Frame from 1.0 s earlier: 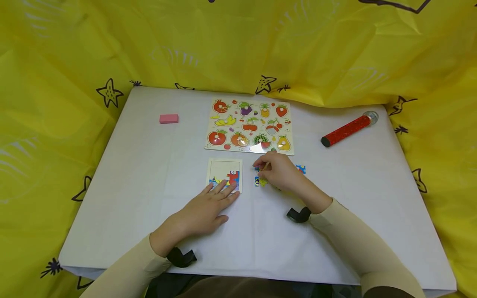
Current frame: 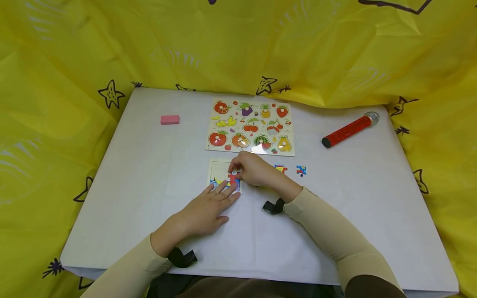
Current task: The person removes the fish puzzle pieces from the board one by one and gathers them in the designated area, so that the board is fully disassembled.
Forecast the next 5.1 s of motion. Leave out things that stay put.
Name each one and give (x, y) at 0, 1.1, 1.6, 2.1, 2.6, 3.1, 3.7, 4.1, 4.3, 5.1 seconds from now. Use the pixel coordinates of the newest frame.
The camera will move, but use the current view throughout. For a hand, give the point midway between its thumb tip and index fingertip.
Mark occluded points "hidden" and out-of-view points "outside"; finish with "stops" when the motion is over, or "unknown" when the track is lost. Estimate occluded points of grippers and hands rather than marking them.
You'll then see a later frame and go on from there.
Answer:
red puzzle piece with eye: (234, 177) (233, 177) (250, 172) (281, 177) (299, 183) stops
right hand: (236, 176) (234, 175) (251, 170) (284, 176) (301, 183) (304, 184) (305, 183) (295, 178) (278, 174) (218, 181)

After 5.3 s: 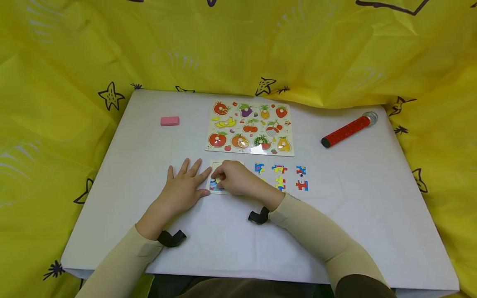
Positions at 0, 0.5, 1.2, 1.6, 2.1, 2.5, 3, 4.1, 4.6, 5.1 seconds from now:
light blue corner puzzle piece: (215, 185) (214, 184) (215, 184) (215, 184) (235, 180) (258, 185) (261, 197) stops
right hand: (217, 183) (216, 186) (217, 182) (219, 181) (241, 179) (264, 181) (268, 194) (264, 194) (239, 180) (226, 181)

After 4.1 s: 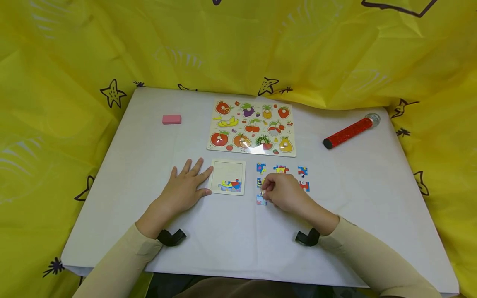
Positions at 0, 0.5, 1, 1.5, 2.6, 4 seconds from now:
yellow and blue edge puzzle piece: (226, 185) (226, 185) (226, 185) (226, 185) (225, 185) (281, 198)
right hand: (266, 195) (241, 180) (227, 181) (228, 186) (228, 183) (284, 196)

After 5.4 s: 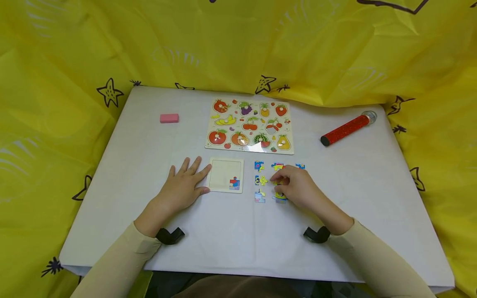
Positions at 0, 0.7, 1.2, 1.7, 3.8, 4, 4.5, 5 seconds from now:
blue and red corner puzzle piece: (234, 184) (235, 184) (235, 184) (236, 183) (289, 191) (296, 196) (303, 199) (303, 199)
right hand: (276, 186) (236, 185) (237, 186) (237, 185) (292, 188) (298, 192) (307, 197) (307, 197)

